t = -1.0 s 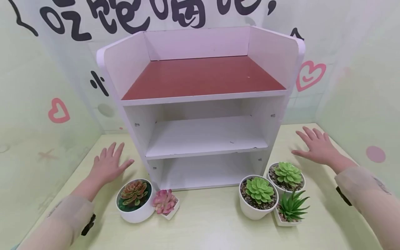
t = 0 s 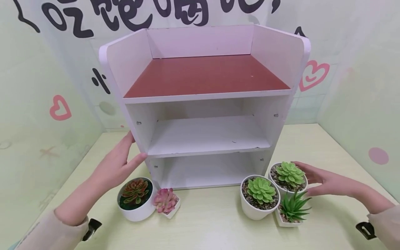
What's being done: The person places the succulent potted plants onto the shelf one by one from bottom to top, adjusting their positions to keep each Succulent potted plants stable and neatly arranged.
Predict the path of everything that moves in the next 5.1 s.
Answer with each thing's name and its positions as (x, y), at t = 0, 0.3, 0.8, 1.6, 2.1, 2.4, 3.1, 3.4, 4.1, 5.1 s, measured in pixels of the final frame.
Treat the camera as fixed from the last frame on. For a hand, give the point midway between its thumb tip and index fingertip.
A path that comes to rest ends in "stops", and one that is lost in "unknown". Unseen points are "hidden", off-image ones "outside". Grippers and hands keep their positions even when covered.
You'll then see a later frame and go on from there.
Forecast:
right hand: (293, 176) (288, 177) (286, 178) (285, 178) (288, 176) (293, 174) (316, 211) (294, 199) (261, 189) (251, 192)

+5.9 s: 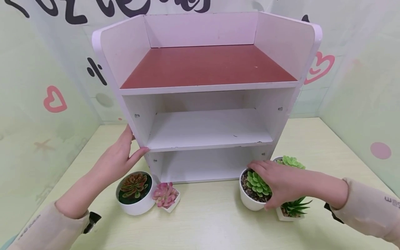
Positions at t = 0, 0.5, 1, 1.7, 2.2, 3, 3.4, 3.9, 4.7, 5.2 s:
green rosette succulent in round white pot: (256, 188) (245, 174) (240, 165) (238, 161) stops
left hand: (139, 135) (139, 135) (140, 134) (140, 135) (141, 134) (139, 135) (129, 144) (134, 170) (124, 189) (127, 190)
right hand: (251, 184) (240, 169) (234, 158) (230, 150) (232, 151) (257, 180) (308, 164) (326, 148) (320, 145) (320, 146)

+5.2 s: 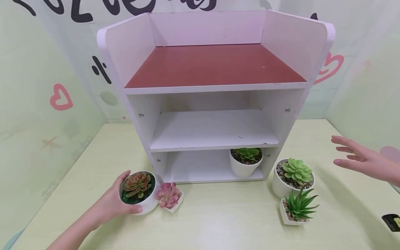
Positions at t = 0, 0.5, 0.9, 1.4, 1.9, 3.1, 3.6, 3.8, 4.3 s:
red-green succulent in wide round white pot: (139, 192) (140, 192) (140, 192) (140, 192) (130, 188) (199, 186) (205, 181) (207, 180) (203, 170)
left hand: (131, 189) (132, 190) (132, 191) (133, 189) (123, 185) (191, 184) (196, 178) (198, 176) (196, 169)
right hand: (328, 149) (324, 150) (306, 140) (281, 113) (278, 110) stops

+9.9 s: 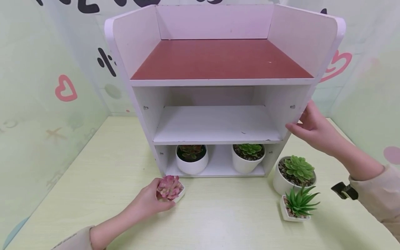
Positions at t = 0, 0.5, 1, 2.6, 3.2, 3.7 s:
pink succulent in small square white pot: (171, 190) (168, 186) (169, 175) (189, 117) (185, 113) hidden
left hand: (165, 194) (162, 190) (166, 178) (180, 120) (178, 117) unknown

